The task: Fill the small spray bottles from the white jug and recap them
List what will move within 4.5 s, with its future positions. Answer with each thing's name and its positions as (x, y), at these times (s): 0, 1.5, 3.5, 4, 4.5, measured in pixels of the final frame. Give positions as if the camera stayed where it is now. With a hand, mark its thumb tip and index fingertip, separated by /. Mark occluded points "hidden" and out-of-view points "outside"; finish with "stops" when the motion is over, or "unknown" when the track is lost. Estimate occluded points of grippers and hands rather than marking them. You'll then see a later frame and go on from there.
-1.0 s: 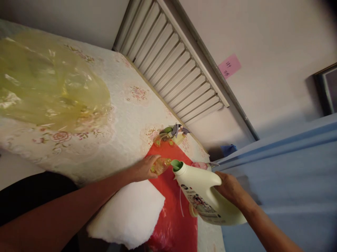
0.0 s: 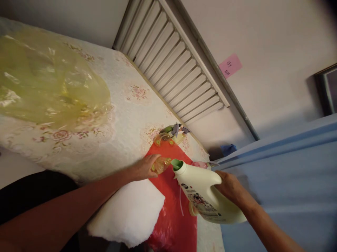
white jug with green spout: (205, 195) (205, 159) (184, 150) stops
gray spray head with pale green trigger: (181, 203) (181, 203) (183, 177) (219, 181) (217, 171)
right hand: (216, 183)/(213, 184) (208, 164)/(208, 166) (183, 180)/(185, 184) (215, 182)/(214, 179) (204, 163)/(206, 158)

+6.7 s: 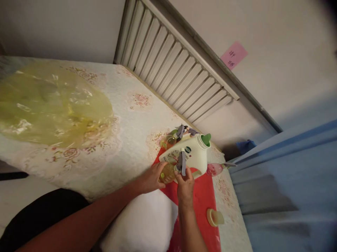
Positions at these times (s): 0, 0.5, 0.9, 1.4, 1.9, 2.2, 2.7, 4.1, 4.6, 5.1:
clear yellow small bottle: (168, 173) (168, 173) (169, 172) (170, 171) (169, 172) (169, 173) (176, 190) (225, 227) (233, 193) (218, 178)
gray spray head with pale green trigger: (181, 162) (181, 163) (182, 163) (189, 162) (191, 162) (192, 163) (208, 181) (253, 215) (253, 186) (234, 172)
left hand: (162, 184)/(169, 164) (163, 185)/(169, 164) (163, 184)/(169, 164) (165, 181)/(171, 161) (166, 185)/(172, 161) (165, 187)/(171, 161) (173, 206)/(178, 174) (228, 242)/(217, 203) (184, 196)/(182, 191) (178, 193)/(178, 189)
right hand: (176, 171)/(178, 164) (175, 170)/(178, 161) (177, 170)/(180, 159) (181, 169)/(184, 161) (182, 167)/(183, 161) (180, 167)/(184, 162) (196, 187)/(193, 174) (221, 233)/(226, 216) (229, 192)/(234, 187) (215, 176)/(220, 174)

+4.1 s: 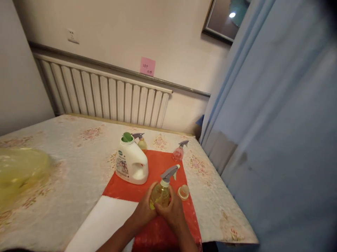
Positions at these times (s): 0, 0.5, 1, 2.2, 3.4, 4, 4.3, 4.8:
clear yellow small bottle: (160, 197) (184, 166) (179, 161) stops
gray spray head with pale green trigger: (170, 174) (192, 152) (185, 149) stops
clear amber-yellow small bottle: (142, 144) (142, 144) (142, 144) (142, 144) (146, 147) (152, 175) (158, 198) (159, 205)
gray spray head with peach trigger: (138, 136) (138, 136) (138, 136) (138, 136) (148, 138) (159, 163) (167, 183) (164, 191)
left hand: (165, 207)/(158, 182) (142, 194)/(143, 191) (139, 195)/(140, 192) (138, 194)/(140, 194) (136, 201)/(140, 195) (137, 195)/(138, 196) stops
right hand: (157, 203)/(161, 188) (182, 167)/(187, 161) (176, 161)/(181, 157) (171, 163)/(171, 162) (149, 142)/(150, 140) unknown

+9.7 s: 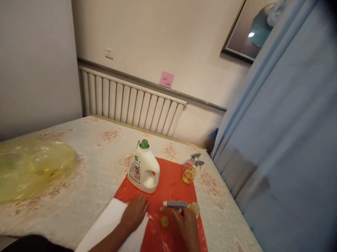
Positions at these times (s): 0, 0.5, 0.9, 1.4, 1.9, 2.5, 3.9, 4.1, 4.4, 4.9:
clear amber-yellow small bottle: (171, 220) (171, 221) (170, 221) (171, 226) (158, 221) (131, 189) (118, 178) (117, 179) (118, 178) (116, 176)
gray spray head with peach trigger: (176, 204) (176, 205) (177, 206) (182, 211) (176, 213) (205, 178) hidden hidden hidden hidden
left hand: (147, 203)/(147, 205) (148, 203)/(147, 206) (160, 226)/(165, 210) (171, 239)/(176, 210) (155, 235)/(160, 204) (131, 199)/(132, 179) (120, 185)/(120, 172) (119, 185)/(120, 172) (120, 185)/(119, 172) (118, 183)/(118, 171)
right hand: (174, 208)/(173, 210) (174, 208)/(174, 211) (176, 209)/(175, 212) (178, 215)/(177, 215) (167, 213)/(169, 206) (190, 176)/(191, 176) (149, 176)/(152, 174) (149, 175)/(152, 175) (152, 176)/(153, 177) (150, 173)/(152, 175)

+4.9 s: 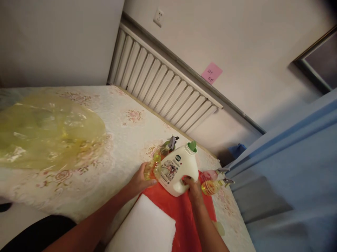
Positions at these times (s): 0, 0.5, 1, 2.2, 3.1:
white jug with green spout: (177, 170) (181, 169) (204, 195) (218, 232) (222, 232)
clear amber-yellow small bottle: (152, 170) (148, 163) (158, 175) (163, 187) (164, 187)
left hand: (156, 180)/(152, 163) (153, 172)/(146, 159) (160, 187)/(160, 168) (159, 200)/(164, 178) (159, 200)/(164, 179)
right hand: (185, 177)/(186, 180) (193, 172)/(195, 173) (215, 187)/(221, 195) (229, 217)/(216, 200) (225, 210)/(214, 194)

